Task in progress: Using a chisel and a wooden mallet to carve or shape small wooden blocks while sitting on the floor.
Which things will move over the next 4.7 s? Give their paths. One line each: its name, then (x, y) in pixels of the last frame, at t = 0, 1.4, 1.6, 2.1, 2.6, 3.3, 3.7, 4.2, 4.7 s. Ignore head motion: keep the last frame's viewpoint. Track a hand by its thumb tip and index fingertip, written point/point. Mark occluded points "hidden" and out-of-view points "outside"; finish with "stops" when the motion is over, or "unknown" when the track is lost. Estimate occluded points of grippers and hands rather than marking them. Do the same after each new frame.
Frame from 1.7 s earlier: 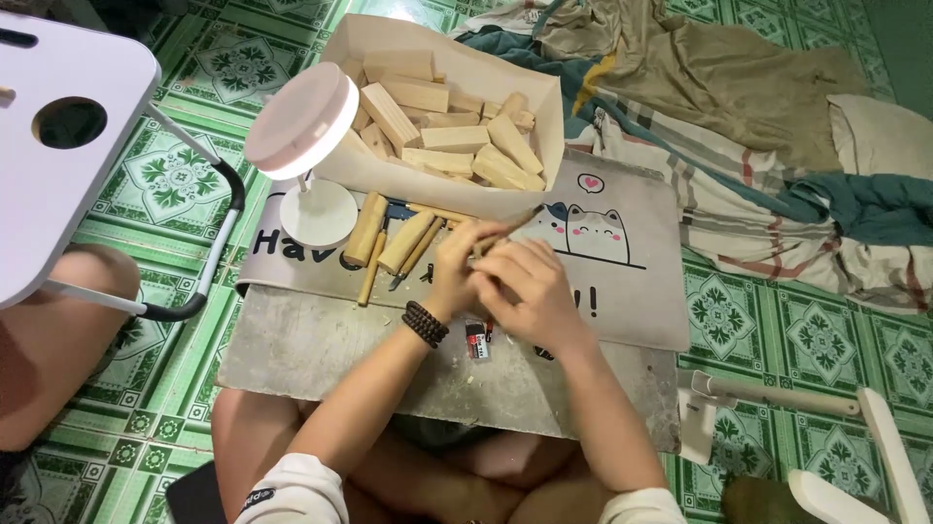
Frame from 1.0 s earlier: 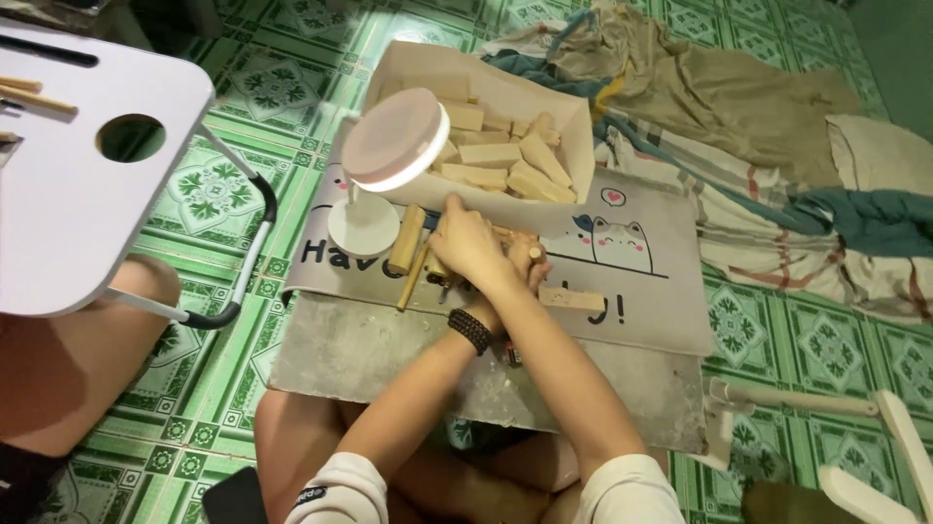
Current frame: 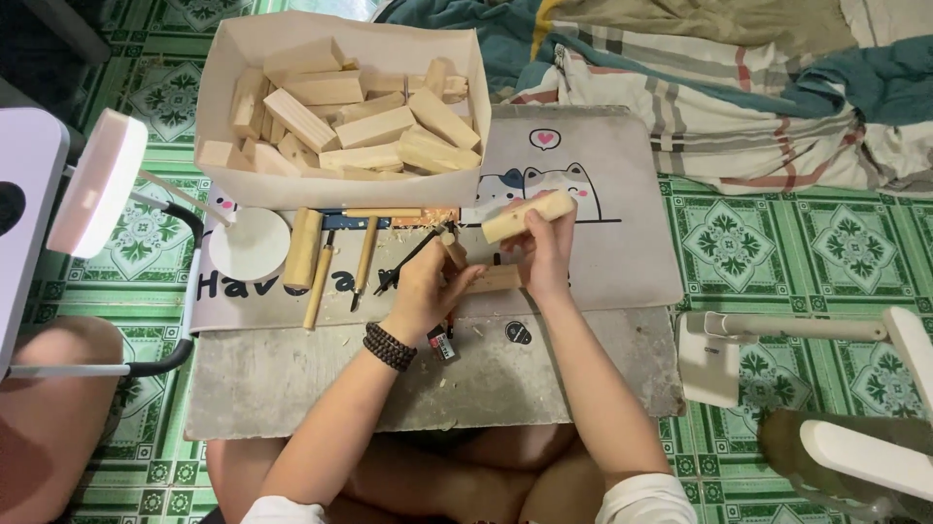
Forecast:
pale wooden block mallet: (528, 217) (516, 224) (516, 223) (515, 224) (513, 225) (545, 186) (515, 201) (512, 164) (490, 189)
wooden-handled chisel: (453, 252) (466, 251) (466, 250) (467, 252) (471, 263) stops
right hand: (530, 210)/(540, 196) (518, 216)/(534, 197) (519, 215)/(534, 197) (519, 216)/(533, 196) (521, 213)/(526, 203) (533, 110)/(568, 158) (484, 155)/(499, 182) (457, 106)/(485, 160) (441, 140)/(470, 193)

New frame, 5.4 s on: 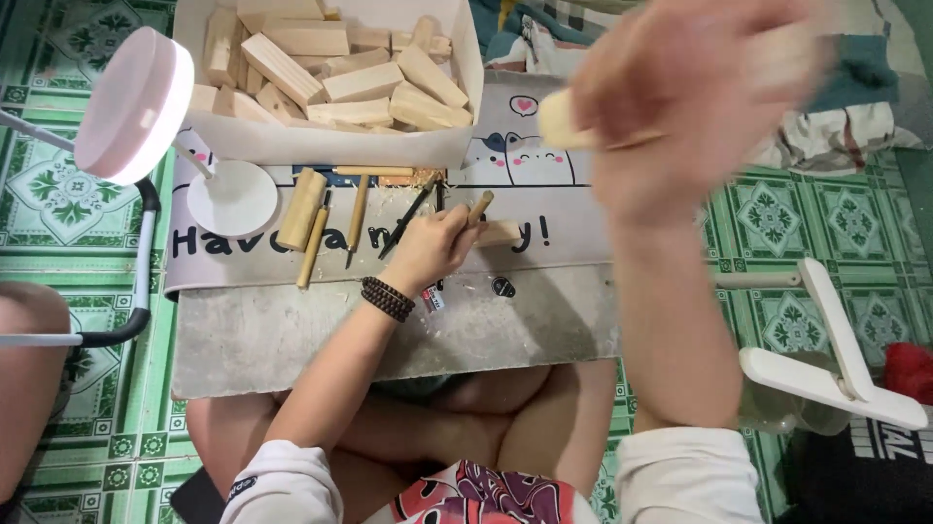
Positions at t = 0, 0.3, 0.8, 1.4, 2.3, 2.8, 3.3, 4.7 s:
pale wooden block mallet: (663, 95) (665, 166) (559, 208) (517, 203) (523, 201) (529, 162) (635, 101) (585, 123)
wooden-handled chisel: (477, 213) (478, 203) (449, 205) (462, 220) (459, 225) (469, 222) stops
right hand: (790, 44)/(655, 98) (639, 129)/(677, 189) (544, 172)/(547, 199) (516, 166)/(514, 191) (523, 159)/(520, 185) (499, 121)/(521, 154) (612, 45)/(625, 75) (523, 79)/(544, 128)

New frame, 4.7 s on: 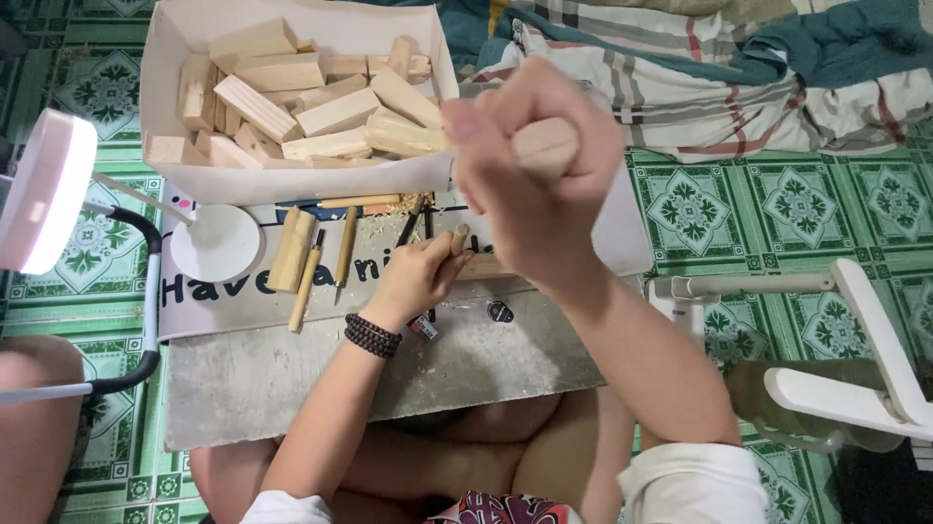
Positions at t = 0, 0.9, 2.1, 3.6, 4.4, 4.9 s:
pale wooden block mallet: (531, 160) (484, 168) (522, 198) (449, 174) (555, 116) (499, 126)
wooden-handled chisel: (458, 242) (458, 236) (430, 252) (457, 241) (459, 234) (457, 232)
right hand: (453, 119)/(486, 168) (429, 118)/(452, 166) (512, 173)/(536, 161) (402, 159)/(432, 185) (532, 57)/(554, 105) (450, 81)/(444, 116)

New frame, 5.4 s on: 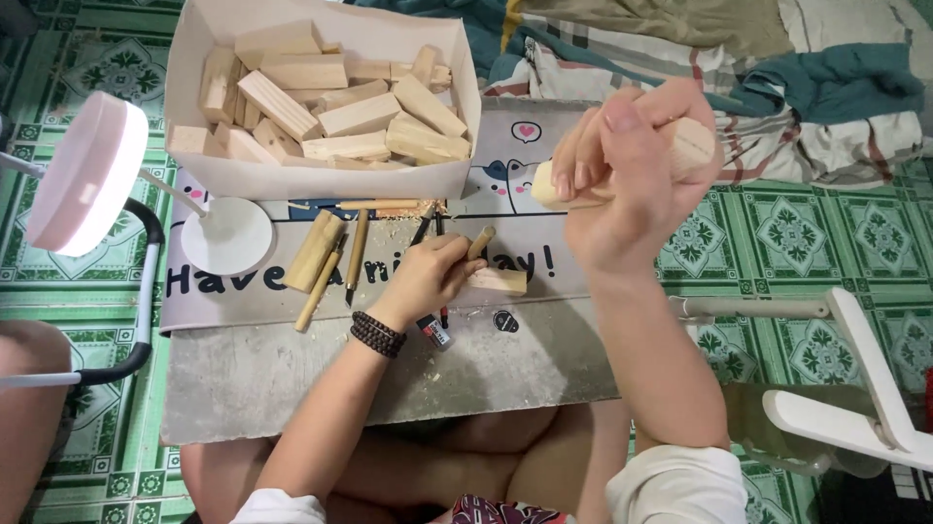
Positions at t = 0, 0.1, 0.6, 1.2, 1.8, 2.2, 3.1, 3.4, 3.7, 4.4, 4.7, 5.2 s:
pale wooden block mallet: (627, 163) (603, 168) (568, 173) (595, 183) (613, 190) (520, 243) (515, 239) (513, 239) (514, 238) (530, 227) (523, 217) (530, 188)
wooden-handled chisel: (478, 245) (477, 247) (477, 251) (474, 249) (469, 246) (428, 224) (401, 219) (424, 229) (451, 249) (459, 248) (463, 250) (471, 249)
left hand: (481, 261)/(452, 269) (479, 261)/(451, 269) (480, 262)/(454, 273) (478, 262)/(451, 273) (480, 263)/(461, 270) (454, 239)/(455, 252) (436, 227)/(442, 234) (456, 244)/(452, 241) (467, 260)/(457, 268) (472, 263)/(457, 271) (475, 267)/(460, 269) (481, 265)/(463, 269)
right hand: (614, 110)/(619, 152) (588, 124)/(589, 149) (521, 132)/(514, 152) (559, 131)/(579, 171) (598, 139)/(591, 178) (520, 204)/(518, 228) (515, 201)/(519, 217) (516, 202)/(518, 216) (516, 200)/(517, 214) (524, 191)/(534, 197) (484, 174)/(501, 233) (488, 139)/(512, 207)

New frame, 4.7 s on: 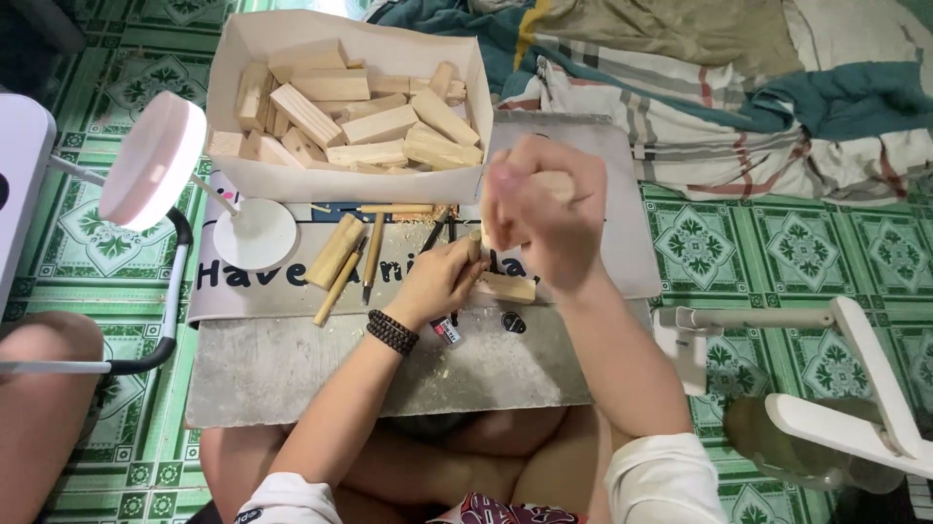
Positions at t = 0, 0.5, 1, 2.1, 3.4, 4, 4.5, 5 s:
pale wooden block mallet: (529, 204) (536, 180) (499, 186) (577, 206) (532, 255) (542, 226) (554, 179) (524, 169)
wooden-handled chisel: (474, 249) (481, 248) (482, 249) (481, 250) (453, 232) (473, 244) (486, 247) (474, 249)
left hand: (484, 265)/(470, 267) (490, 264)/(474, 268) (491, 266)/(473, 268) (490, 264)/(476, 269) (473, 245)/(466, 251) (487, 254)/(467, 265) (493, 260)/(474, 263) (479, 255)/(470, 261)
right hand: (494, 164)/(509, 219) (499, 136)/(520, 198) (456, 155)/(480, 207) (565, 180)/(568, 182) (559, 221)/(558, 235) (549, 180)/(551, 198) (582, 111)/(564, 162) (487, 134)/(492, 173)

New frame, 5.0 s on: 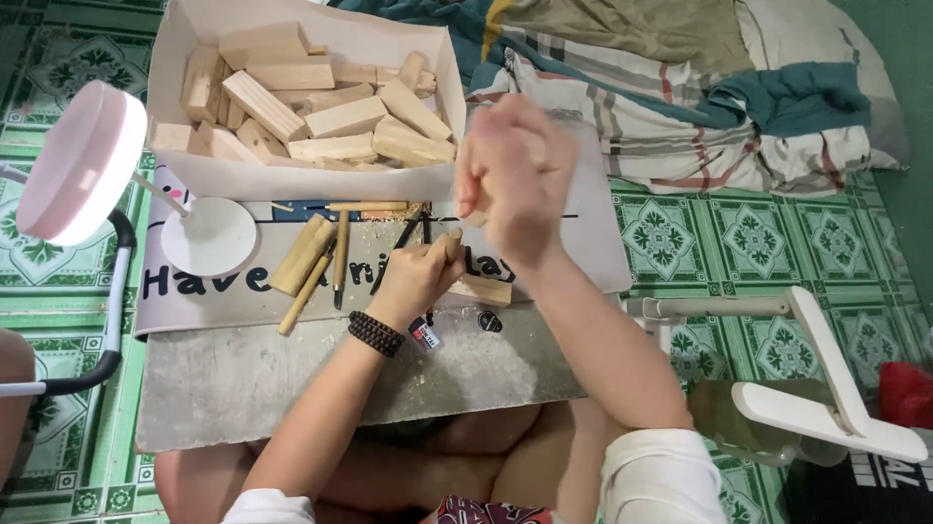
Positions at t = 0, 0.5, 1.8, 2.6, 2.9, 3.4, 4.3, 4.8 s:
pale wooden block mallet: (510, 167) (513, 170) (507, 238) stops
wooden-handled chisel: (450, 246) (451, 243) (411, 222) (428, 239) (429, 246) (428, 246) (433, 249) (427, 235)
left hand: (456, 252)/(446, 259) (463, 253)/(444, 266) (433, 230)/(430, 254) (448, 246)/(441, 260) (451, 252)/(441, 267) (445, 250)/(438, 268) (452, 257)/(440, 268) (447, 242)/(438, 262)
right hand: (472, 130)/(477, 171) (488, 111)/(478, 177) (521, 213)/(530, 219) (519, 215)/(527, 219) (520, 214)/(528, 216) (522, 215)/(530, 217) (522, 216)/(530, 210) (531, 216)/(534, 216)

